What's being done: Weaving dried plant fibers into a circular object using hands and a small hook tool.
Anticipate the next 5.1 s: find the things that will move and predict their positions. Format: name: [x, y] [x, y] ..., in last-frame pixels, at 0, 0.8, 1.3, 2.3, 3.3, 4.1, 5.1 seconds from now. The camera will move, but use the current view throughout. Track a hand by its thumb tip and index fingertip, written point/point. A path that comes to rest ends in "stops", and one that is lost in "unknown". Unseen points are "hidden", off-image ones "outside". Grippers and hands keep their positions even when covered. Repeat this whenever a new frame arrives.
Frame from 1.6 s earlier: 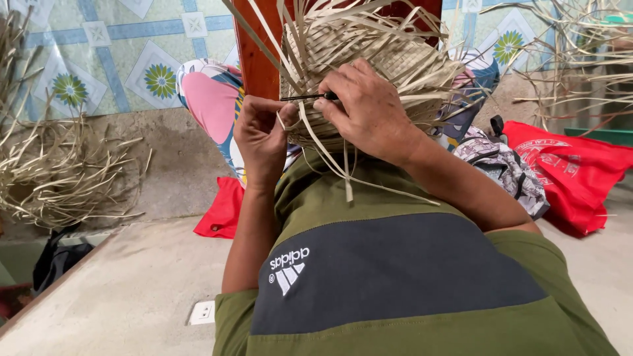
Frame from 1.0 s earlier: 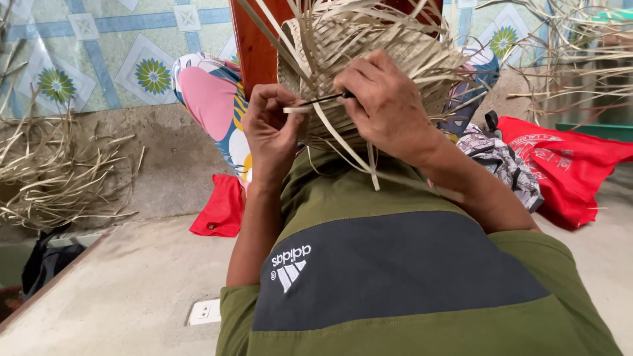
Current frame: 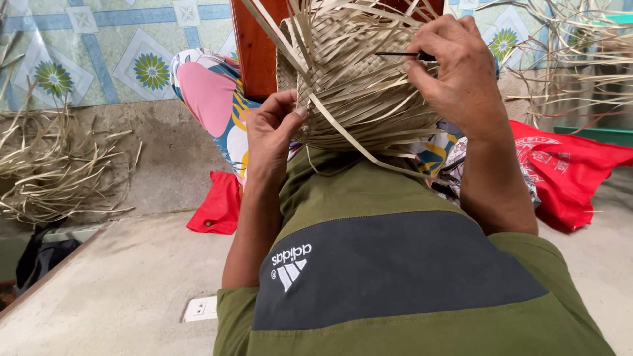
partly woven straw basket: [358, 77] [354, 79] [349, 77] [353, 78] [355, 77] [335, 73] [340, 75]
small black-handled hook tool: [410, 54] [415, 46] [427, 21] [334, 90] [324, 88] [343, 18] hidden
left hand: [301, 113]/[299, 96] [316, 108]/[308, 94] [284, 100]/[292, 116] [310, 112]/[307, 107] [286, 91]/[294, 118] [270, 111]/[270, 88] [292, 28]/[280, 35]
right hand: [411, 62]/[409, 56] [412, 55]/[411, 45] [414, 25]/[417, 13] [341, 91]/[341, 81] [325, 89]/[325, 80] [333, 27]/[336, 22] [316, 89]/[324, 87]

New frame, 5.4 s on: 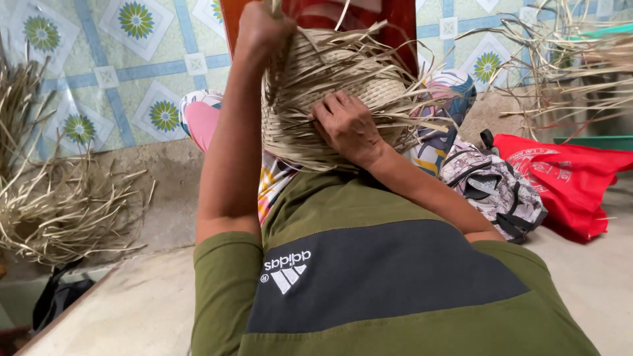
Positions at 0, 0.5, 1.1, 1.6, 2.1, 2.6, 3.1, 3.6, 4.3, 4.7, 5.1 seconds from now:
partly woven straw basket: [338, 97] [341, 93] [338, 106] [337, 94] [332, 98] [327, 98] [334, 95] [343, 94] [331, 106] [324, 107] [319, 109]
small black-handled hook tool: hidden [347, 81] [339, 57] [336, 75] [334, 90] [332, 101] [333, 94] [303, 103] [286, 148] [284, 131] [281, 136]
left hand: [292, 28]/[285, 24] [284, 50]/[283, 43] [290, 57]/[294, 72] [175, 40]/[172, 32] [265, 124]/[275, 120] [260, 112]/[271, 96] [271, 116]/[272, 99] [283, 115]/[285, 96] [281, 159]/[261, 139] [226, 147]/[228, 146] [139, 142]/[146, 138]
right hand: [313, 110]/[320, 108] [326, 76]/[336, 80] [319, 45]/[293, 34] [317, 64]/[323, 68] [381, 38]/[368, 37] [326, 98]/[318, 101] [325, 93]/[320, 94] [314, 98]/[310, 97] [289, 147]/[297, 141] [274, 142]/[278, 138] [275, 143]/[277, 141]

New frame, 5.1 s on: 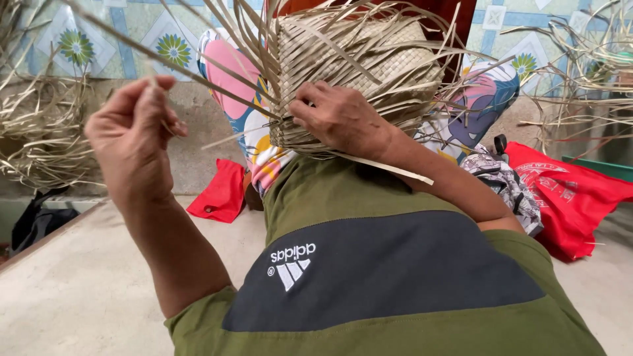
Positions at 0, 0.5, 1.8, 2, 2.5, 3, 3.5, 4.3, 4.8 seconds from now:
partly woven straw basket: [354, 81] [350, 76] [352, 73] [354, 71] [362, 71] [368, 72] [370, 76] [365, 74] [363, 70]
small black-handled hook tool: [307, 105] [299, 105] [297, 107] [298, 104] [315, 103] [332, 102] [339, 101] [396, 66] [433, 43]
left hand: [154, 86]/[162, 82] [211, 141]/[224, 137] [263, 130]/[263, 124] [266, 125]/[264, 120] [279, 111]/[275, 108] [293, 108]/[287, 109] [293, 108]/[293, 110] [287, 109]/[286, 111] [304, 130]/[296, 95]
right hand: [299, 112]/[302, 110] [295, 111]/[287, 109] [306, 107]/[279, 112] [307, 104]/[282, 111] [305, 109]/[300, 105] [328, 104]/[308, 107] [337, 100]/[320, 104] [395, 64]/[382, 68] [449, 50]/[427, 36]

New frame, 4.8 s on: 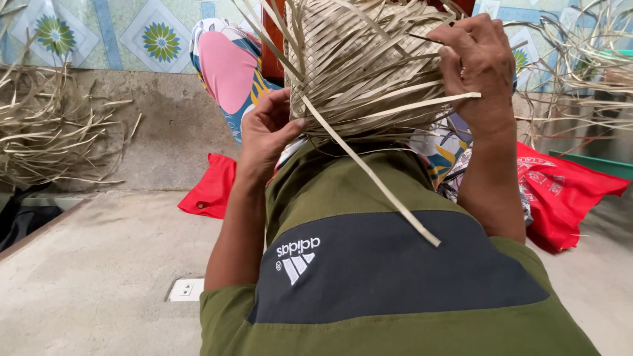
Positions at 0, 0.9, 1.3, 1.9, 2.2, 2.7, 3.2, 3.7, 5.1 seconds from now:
partly woven straw basket: [366, 67] [370, 67] [372, 69] [370, 70] [367, 71] [366, 71] [364, 71] [368, 72] [379, 70]
small black-handled hook tool: [437, 42] [482, 35] [505, 37] [490, 39] [484, 39] [423, 54] [355, 70] [354, 72] hidden
left hand: [305, 127]/[296, 91] [305, 111]/[304, 105] [296, 102]/[302, 110] [301, 108]/[304, 105] [304, 109]/[303, 113] [285, 93]/[297, 105] [287, 113]/[296, 101] [301, 110]/[305, 102] [236, 87]/[227, 78]
right hand: [452, 49]/[431, 34] [480, 41]/[468, 24] [498, 40]/[492, 27] [491, 43]/[480, 25] [487, 48]/[479, 34] [402, 81]/[389, 69] [345, 74]/[343, 78] [350, 74]/[348, 75] [328, 92]/[324, 88]

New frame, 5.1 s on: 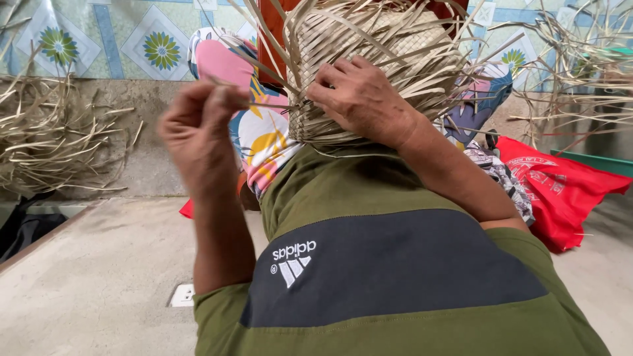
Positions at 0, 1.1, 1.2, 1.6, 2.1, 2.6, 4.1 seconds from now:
left hand: [229, 95]/[220, 87] [282, 127]/[284, 127] [284, 124]/[289, 120] [280, 130]/[285, 119] [280, 126]/[283, 117] [290, 114]/[283, 107] [243, 108]/[221, 56]

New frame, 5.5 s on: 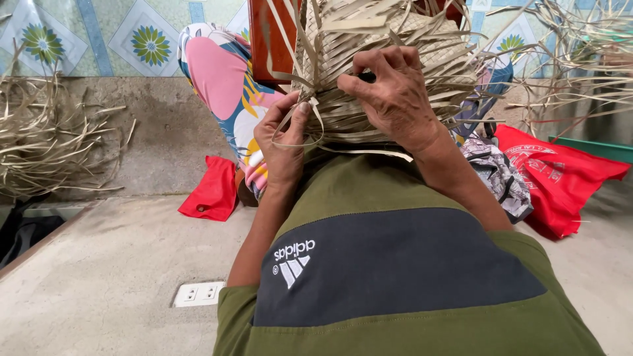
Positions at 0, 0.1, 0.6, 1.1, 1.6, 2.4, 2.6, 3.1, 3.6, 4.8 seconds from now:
small black-handled hook tool: [356, 80] [364, 75] [415, 62] [466, 49] [512, 42] [401, 84] [386, 81] [368, 82] [372, 81] [358, 83]
left hand: [306, 109]/[301, 94] [306, 109]/[301, 95] [317, 112]/[312, 97] [311, 118]/[315, 107] [314, 117]/[316, 104] [306, 108]/[318, 99] [315, 109]/[320, 101] [316, 110]/[321, 105] [310, 110]/[319, 103] [304, 104]/[316, 103]
right hand: [358, 80]/[344, 84] [354, 82]/[348, 82] [370, 90]/[362, 83] [474, 53]/[469, 48] [515, 48]/[513, 39] [384, 82]/[384, 84] [377, 84]/[368, 80] [368, 89]/[358, 88] [367, 83]/[371, 77] [358, 88]/[364, 78]

